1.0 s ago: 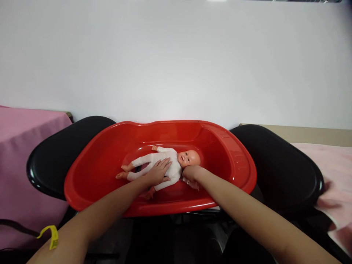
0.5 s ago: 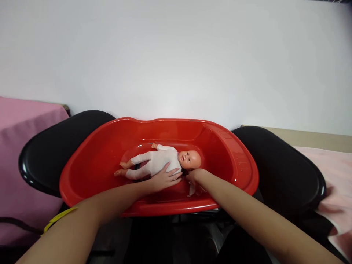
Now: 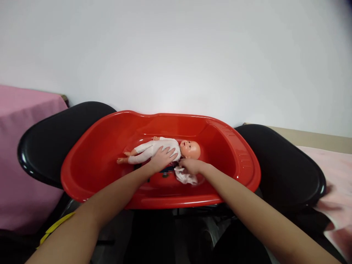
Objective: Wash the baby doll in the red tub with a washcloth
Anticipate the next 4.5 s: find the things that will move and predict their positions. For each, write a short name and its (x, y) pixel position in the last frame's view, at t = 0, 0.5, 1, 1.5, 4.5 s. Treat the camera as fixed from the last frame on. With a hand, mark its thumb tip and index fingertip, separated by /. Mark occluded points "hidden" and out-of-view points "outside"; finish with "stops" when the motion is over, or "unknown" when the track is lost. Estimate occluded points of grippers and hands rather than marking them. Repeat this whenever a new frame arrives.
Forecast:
pale pink washcloth: (185, 177) (169, 180) (168, 182) (168, 180) (163, 163)
left hand: (172, 159)/(177, 155) (171, 158)/(175, 155) (172, 167)/(179, 166) (170, 157)/(175, 155) (157, 142)/(160, 140)
right hand: (180, 172)/(179, 169) (183, 189)/(176, 177) (181, 185)/(171, 179) (178, 168)/(172, 168) (147, 176)/(144, 168)

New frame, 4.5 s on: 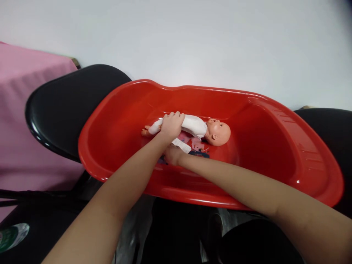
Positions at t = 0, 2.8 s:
pale pink washcloth: (181, 146) (184, 138)
right hand: (163, 157)/(159, 148) (177, 149)/(176, 151)

